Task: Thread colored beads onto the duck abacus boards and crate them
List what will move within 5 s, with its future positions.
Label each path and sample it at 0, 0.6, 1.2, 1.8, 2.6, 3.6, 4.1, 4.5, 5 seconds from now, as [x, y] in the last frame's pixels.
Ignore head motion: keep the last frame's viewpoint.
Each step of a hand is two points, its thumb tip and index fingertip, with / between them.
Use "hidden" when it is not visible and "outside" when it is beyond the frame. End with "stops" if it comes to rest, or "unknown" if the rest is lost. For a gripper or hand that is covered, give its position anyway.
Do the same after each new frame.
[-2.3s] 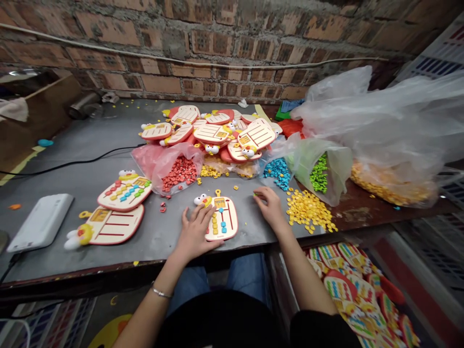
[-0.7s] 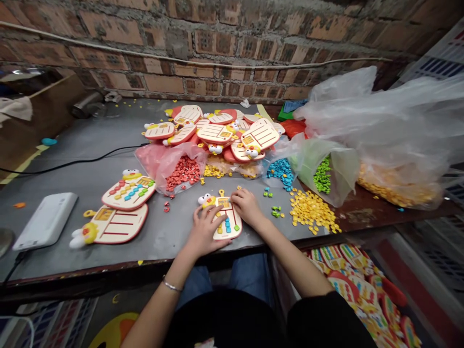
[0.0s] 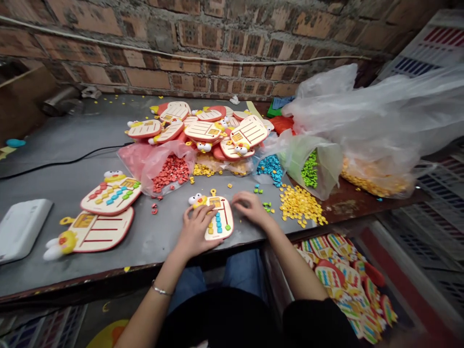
green bead: hidden hidden [225, 201] [224, 202] [228, 221] stops
green bead: hidden hidden hidden hidden hidden [225, 201] [228, 217] stops
right hand: [230, 208]/[226, 211] [223, 201]/[220, 202] [230, 196]/[223, 194] [226, 198]/[219, 199] [225, 199]/[221, 200] [230, 202]/[224, 202] [238, 204]/[232, 207] [261, 199]/[258, 201] [225, 203]/[221, 201]

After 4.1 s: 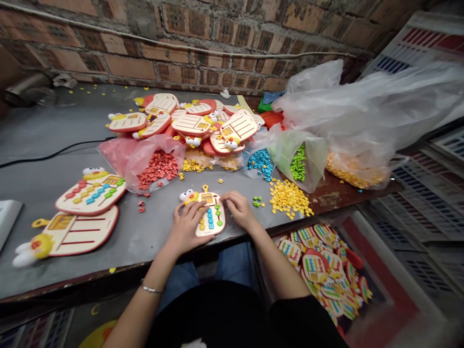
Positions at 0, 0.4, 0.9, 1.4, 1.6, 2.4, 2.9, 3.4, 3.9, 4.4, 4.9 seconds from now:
right hand: [228, 199]/[222, 202] [250, 194]/[248, 196] [215, 199]/[211, 197] [222, 211]/[214, 207] [256, 203]/[251, 201] [267, 207]/[262, 210] [267, 212]/[263, 214] [226, 198]/[224, 201] [215, 196]/[214, 198] [214, 197]/[212, 194] [209, 193]/[213, 198]

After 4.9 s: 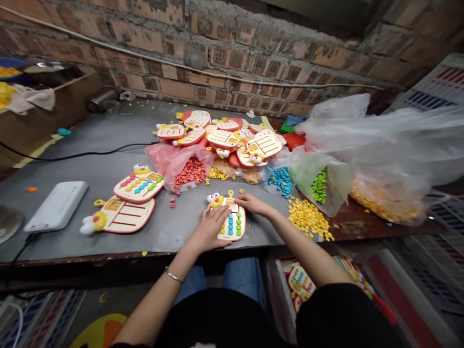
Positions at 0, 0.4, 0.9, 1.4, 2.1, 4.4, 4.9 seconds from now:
duck abacus board: [231, 220] [231, 219] [269, 252] [312, 288] hidden hidden hidden
duck abacus board: [264, 145] [264, 145] [264, 145] [264, 145] [261, 144] [225, 221] [231, 222]
green bead: [239, 216] [244, 226] hidden hidden hidden hidden hidden
red bead: [173, 206] [173, 206] [173, 206] [173, 206] [173, 206] [184, 198] [217, 207]
left hand: [229, 241]/[232, 211] [228, 238]/[222, 216] [216, 225]/[218, 214] [200, 228]/[201, 216] [198, 228]/[198, 218] [208, 238]/[209, 232] [224, 241]/[219, 211]
right hand: [232, 200]/[235, 206] [248, 210]/[241, 208] unknown

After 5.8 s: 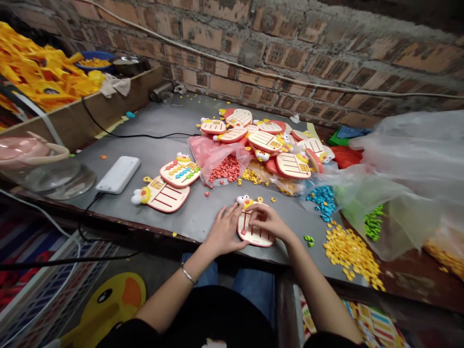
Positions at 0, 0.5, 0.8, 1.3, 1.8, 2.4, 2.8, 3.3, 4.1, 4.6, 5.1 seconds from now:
red bead: [207, 194] [208, 190] [275, 200] [259, 208] [244, 215] [238, 230] stops
red bead: hidden hidden hidden hidden hidden hidden [253, 186] [258, 205] [240, 216] [238, 226] [238, 227]
red bead: hidden hidden hidden hidden hidden hidden hidden hidden hidden [241, 186] [259, 208]
left hand: [247, 243]/[246, 207] [248, 240]/[248, 216] [247, 239]/[249, 214] [247, 239]/[249, 214] [247, 248]/[245, 208] [241, 244]/[240, 209] [240, 240]/[238, 211] [240, 239]/[240, 211] [241, 247]/[241, 214] [241, 246]/[245, 215] [242, 246]/[242, 221]
right hand: [246, 219]/[244, 208] [210, 195]/[207, 196] [274, 204]/[271, 202] [268, 216]/[264, 217] [245, 216]/[242, 211] [235, 183]/[231, 182] [254, 188]/[250, 186] [259, 207]/[256, 208] [231, 193]/[230, 189] [242, 189]/[238, 188] [259, 210]/[258, 214]

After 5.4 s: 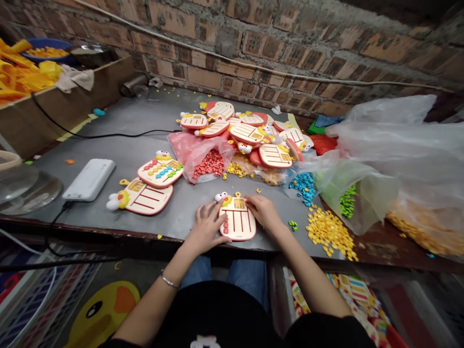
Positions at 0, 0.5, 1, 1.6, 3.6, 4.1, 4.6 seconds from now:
red bead: [245, 201] [223, 214] stops
yellow bead: [258, 190] [258, 191] [258, 192] [248, 203] [234, 232] stops
right hand: [247, 204]/[242, 200] [224, 214]/[220, 204] [258, 195]/[254, 196] [250, 208]/[246, 210] unknown

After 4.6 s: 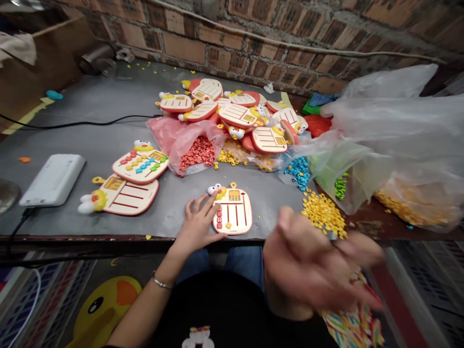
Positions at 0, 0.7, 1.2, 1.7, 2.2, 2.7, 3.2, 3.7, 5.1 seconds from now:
yellow bead: hidden hidden [242, 191] [238, 196] [228, 217] stops
yellow bead: hidden hidden hidden hidden hidden hidden [241, 191] [238, 196] [229, 214]
left hand: [224, 233]/[222, 205] [224, 232]/[222, 205] [224, 232]/[221, 206] [223, 232]/[221, 206] [224, 232]/[221, 205] [223, 231]/[221, 205] [223, 231]/[222, 204] [222, 230]/[222, 204] [230, 229]/[231, 210]

